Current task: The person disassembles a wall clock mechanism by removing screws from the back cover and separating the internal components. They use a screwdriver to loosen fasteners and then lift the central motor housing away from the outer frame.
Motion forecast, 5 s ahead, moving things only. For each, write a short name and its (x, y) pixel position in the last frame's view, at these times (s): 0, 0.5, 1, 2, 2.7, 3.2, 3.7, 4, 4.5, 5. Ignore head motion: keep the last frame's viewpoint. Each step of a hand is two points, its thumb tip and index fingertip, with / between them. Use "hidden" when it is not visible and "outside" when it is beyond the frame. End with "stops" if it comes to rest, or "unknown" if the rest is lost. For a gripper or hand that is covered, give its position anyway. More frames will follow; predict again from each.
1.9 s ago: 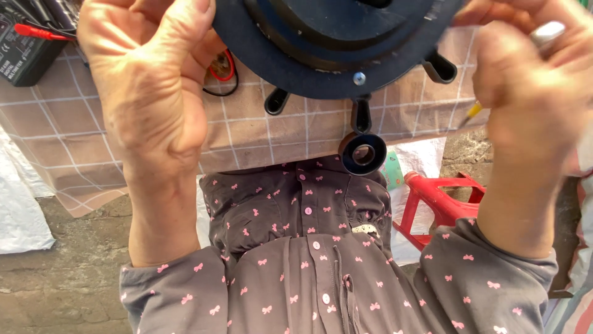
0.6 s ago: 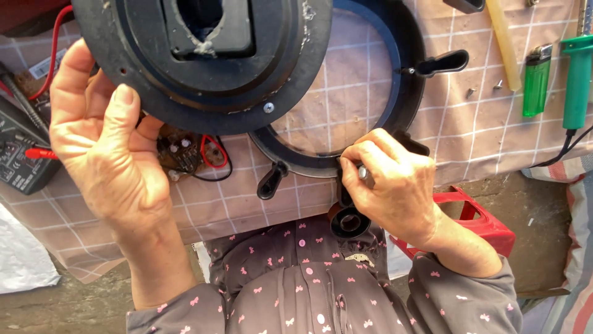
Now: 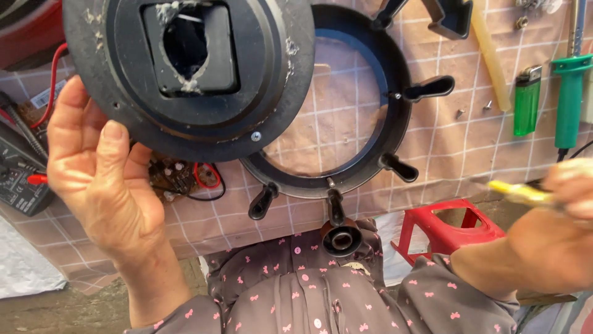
yellow and clear tester screwdriver: (524, 193) (518, 138) (498, 118) (490, 115) (489, 123) (514, 128) (490, 111) (491, 106) (496, 121) (500, 120)
left hand: (121, 123)/(75, 86) (350, 160)/(362, 136) (376, 115)/(390, 67) (371, 112)/(390, 68) (448, 121)/(463, 98) (490, 120)/(466, 106) (455, 129)/(493, 86) (504, 147)/(451, 95) (479, 140)/(461, 105) (466, 122)/(482, 104)
right hand: outside/(570, 220) outside/(566, 138) (556, 150)/(532, 116) (544, 142)/(521, 110) (468, 128)/(474, 74) (480, 124)/(503, 100) (491, 127)/(500, 90) (478, 120)/(530, 104) (487, 127)/(517, 110) (504, 103)/(510, 103)

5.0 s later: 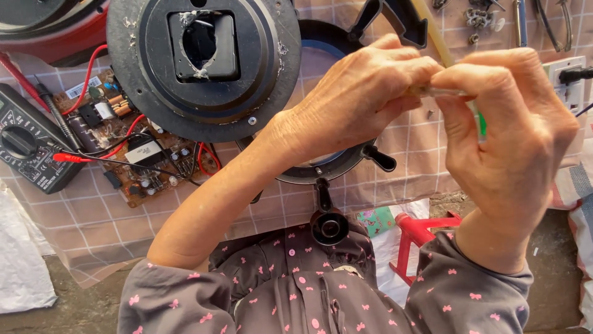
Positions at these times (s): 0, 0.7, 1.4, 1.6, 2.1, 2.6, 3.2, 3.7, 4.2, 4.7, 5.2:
yellow and clear tester screwdriver: (435, 91) (430, 92) (425, 99) (426, 97) (426, 100) (433, 96) (460, 89) (517, 146) (485, 169) (480, 134) (513, 170)
left hand: (421, 106)/(429, 88) (435, 117)/(410, 86) (423, 113)/(409, 94) (425, 119)/(405, 89) (412, 113)/(403, 84) (413, 110)/(402, 90) (375, 83)/(385, 79) (378, 73)/(372, 91) (395, 86)/(384, 99) (379, 83)/(383, 92) (443, 84)/(435, 85)
right hand: (434, 76)/(442, 79) (431, 91)/(457, 81) (421, 112)/(433, 67) (422, 99)/(447, 85) (432, 100)/(431, 87) (426, 103)/(473, 96) (502, 97)/(494, 85) (557, 168)/(559, 150) (514, 182)/(521, 177) (498, 154)/(502, 154) (532, 201)/(531, 200)

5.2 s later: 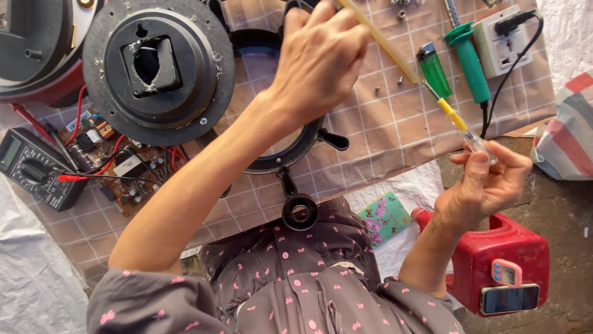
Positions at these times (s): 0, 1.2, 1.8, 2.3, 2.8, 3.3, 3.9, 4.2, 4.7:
yellow and clear tester screwdriver: (461, 125) (444, 203) (518, 239) hidden hidden hidden hidden hidden hidden
left hand: (361, 56)/(354, 58) (387, 186)/(358, 179) (244, 184)/(246, 199) (250, 189)/(249, 202) (150, 213)/(159, 227) (145, 196)/(156, 209) (164, 174)/(173, 189) (166, 177)/(176, 190) (179, 199)/(193, 206)
right hand: (483, 151)/(489, 152) (464, 220)/(482, 218) (571, 279)/(557, 274) (424, 168)/(433, 163) (380, 122)/(383, 116) (380, 142)/(382, 138) (396, 145)/(397, 142) (423, 155)/(425, 153) (482, 86)/(490, 82)

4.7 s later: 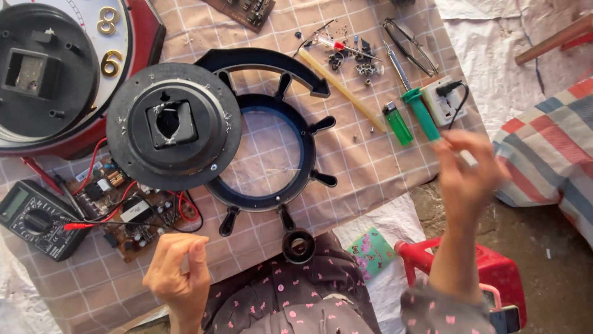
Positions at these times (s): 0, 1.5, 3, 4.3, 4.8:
yellow and clear tester screwdriver: hidden (316, 204) (344, 183) (415, 168) (405, 176)
left hand: (194, 237)/(204, 245) (256, 199)/(258, 196) (287, 227)/(290, 220) (284, 204)/(280, 189) (260, 205)/(274, 207)
right hand: (442, 138)/(447, 135) (321, 215)/(325, 193) (373, 162)/(359, 166) (448, 182)/(444, 175) (437, 187)/(434, 182)

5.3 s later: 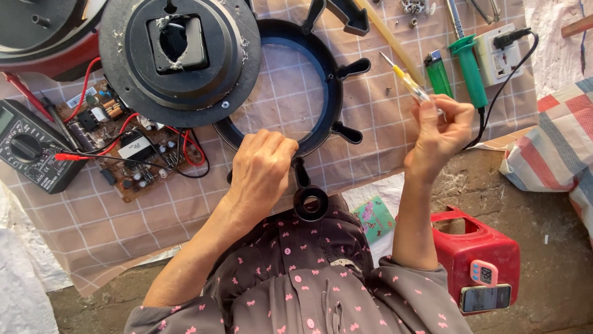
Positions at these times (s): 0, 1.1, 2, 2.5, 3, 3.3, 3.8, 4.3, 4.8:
yellow and clear tester screwdriver: (412, 85) (394, 69) stops
red and clear screwdriver: hidden hidden (372, 149) (335, 152) (334, 151) (334, 151) (306, 157) stops
left hand: (288, 152)/(290, 151) (288, 150)/(291, 147) (253, 152)/(255, 158) (245, 151)/(247, 156) (245, 152)/(247, 157) (245, 152)/(248, 157) (284, 161)/(284, 139) (315, 159)/(308, 157) (312, 153)/(301, 158)

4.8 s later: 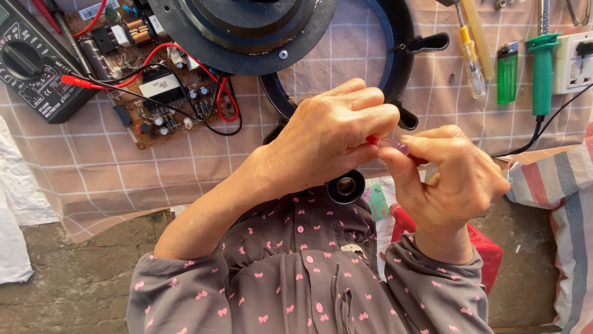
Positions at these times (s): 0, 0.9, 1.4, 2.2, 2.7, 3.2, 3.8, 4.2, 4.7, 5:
red and clear screwdriver: (377, 141) (377, 137) (378, 146) (376, 142) (372, 138) (371, 141) (380, 139) (377, 134) (381, 144) (428, 144)
left hand: (380, 134)/(371, 137) (395, 145)/(399, 129) (395, 156)/(399, 135) (397, 150)/(378, 143) (396, 144)/(367, 136) (399, 151)/(378, 138) (403, 152)/(385, 136) (397, 140)/(373, 136) (391, 144)/(388, 136) (357, 125)/(367, 110)
right hand: (385, 152)/(412, 148) (395, 137)/(400, 134) (389, 147)/(387, 146) (380, 175)/(416, 141) (382, 153)/(402, 139) (384, 152)/(396, 141) (393, 145)/(405, 135) (385, 173)/(417, 135) (387, 149)/(403, 147) (453, 147)/(466, 138)

